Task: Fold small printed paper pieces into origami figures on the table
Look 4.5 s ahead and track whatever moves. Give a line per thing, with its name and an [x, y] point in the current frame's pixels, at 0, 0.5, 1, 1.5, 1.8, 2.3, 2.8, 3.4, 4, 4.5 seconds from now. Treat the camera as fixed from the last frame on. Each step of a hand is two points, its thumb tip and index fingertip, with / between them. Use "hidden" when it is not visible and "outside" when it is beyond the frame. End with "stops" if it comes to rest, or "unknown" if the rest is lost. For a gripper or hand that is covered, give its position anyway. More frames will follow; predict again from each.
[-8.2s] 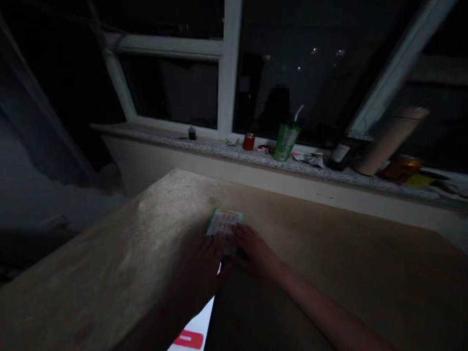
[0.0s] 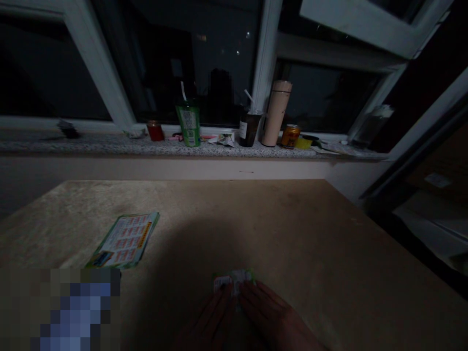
green and white printed paper ticket: [235, 289] [235, 288] [232, 284] [230, 282] [230, 282] [231, 282] [231, 287] [225, 292] [224, 291] [225, 283]
left hand: [218, 327]/[237, 301] [214, 333]/[238, 301] [214, 334]/[235, 308] [204, 338]/[224, 309] [205, 336]/[225, 309] [201, 336]/[225, 309] [196, 328]/[217, 301] [209, 312]/[211, 274] [217, 325]/[219, 284] [224, 307]/[228, 273]
right hand: [250, 329]/[235, 299] [253, 335]/[235, 313] [251, 338]/[232, 305] [247, 350]/[228, 304] [248, 349]/[230, 303] [254, 324]/[241, 294] [256, 326]/[240, 301] outside/[225, 342] outside/[229, 308] [235, 317]/[224, 275]

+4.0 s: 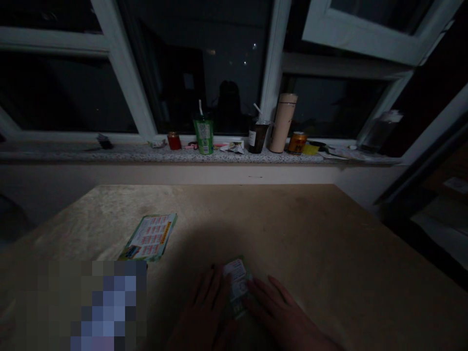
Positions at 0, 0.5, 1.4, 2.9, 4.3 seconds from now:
green and white printed paper ticket: [237, 286] [238, 277] [238, 275] [233, 266] [233, 266]
left hand: [231, 316]/[232, 278] [237, 300]/[240, 269] [233, 305]/[238, 286] [233, 317]/[239, 277] [237, 317]/[237, 272]
right hand: [258, 343]/[241, 300] [248, 308]/[237, 270] [248, 299]/[241, 288] [240, 258]/[237, 258] [241, 260]/[237, 257]

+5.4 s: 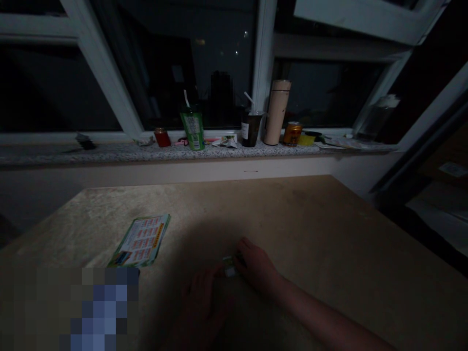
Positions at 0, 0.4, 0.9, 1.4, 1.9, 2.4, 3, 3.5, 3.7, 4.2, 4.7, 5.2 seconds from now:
left hand: [222, 296]/[223, 269] [223, 296]/[227, 270] [227, 303]/[232, 268] [231, 307]/[232, 270] [233, 312]/[233, 270] [234, 315]/[234, 270] [235, 316]/[233, 269] [230, 320]/[230, 267] [225, 318]/[228, 267] [210, 319]/[231, 274] [205, 331]/[232, 278] [204, 336]/[233, 280]
right hand: [237, 259]/[235, 257] [236, 257]/[233, 255] [236, 257]/[235, 253] [250, 301]/[235, 271] [249, 312]/[237, 271] [255, 308]/[242, 267] [259, 297]/[244, 274] [251, 307]/[234, 273] [251, 312]/[234, 273] [252, 313]/[234, 274] [251, 315]/[233, 274] [251, 318]/[232, 278]

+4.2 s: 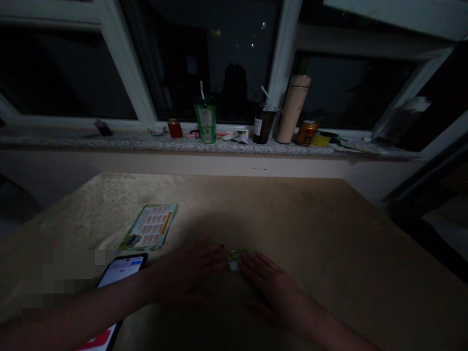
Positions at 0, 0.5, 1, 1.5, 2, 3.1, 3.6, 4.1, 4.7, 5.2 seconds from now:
left hand: [211, 306]/[233, 266] [206, 316]/[234, 270] [205, 321]/[236, 272] [205, 317]/[236, 274] [213, 314]/[238, 271] [242, 304]/[235, 273] [227, 297]/[234, 274] [235, 307]/[240, 271] [230, 318]/[235, 276] [232, 319]/[236, 275]
right hand: [251, 305]/[237, 266] [251, 307]/[236, 267] [250, 310]/[235, 270] [251, 311]/[235, 271] [249, 311]/[233, 271] [247, 303]/[235, 270] [246, 300]/[235, 270] [246, 299]/[234, 270] [245, 296]/[235, 270] [257, 278]/[246, 271]

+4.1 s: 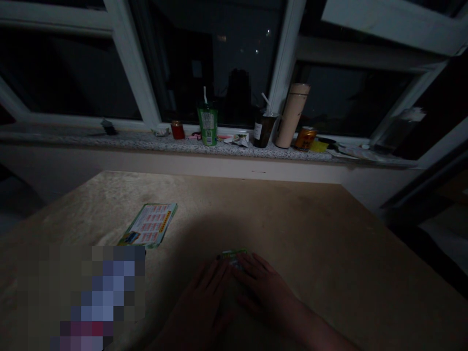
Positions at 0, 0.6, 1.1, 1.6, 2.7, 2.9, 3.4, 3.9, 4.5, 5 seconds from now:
green and white printed paper ticket: [234, 260] [234, 260] [235, 260] [235, 260] [236, 259] [236, 257] [238, 264] [239, 268] stops
left hand: [229, 307]/[235, 272] [224, 318]/[230, 277] [225, 319]/[231, 275] [225, 321]/[231, 277] [228, 268]/[228, 246] [228, 265]/[232, 247] [230, 278]/[240, 267] [217, 272]/[228, 269] [223, 268]/[229, 269] [227, 272]/[228, 266]
right hand: [240, 299]/[230, 270] [240, 296]/[230, 271] [252, 279]/[242, 272] [256, 276]/[241, 267] [256, 281]/[245, 271] [254, 277]/[245, 270] [249, 277]/[238, 266] [252, 286]/[241, 280] [255, 288]/[244, 280] [253, 293]/[245, 280]

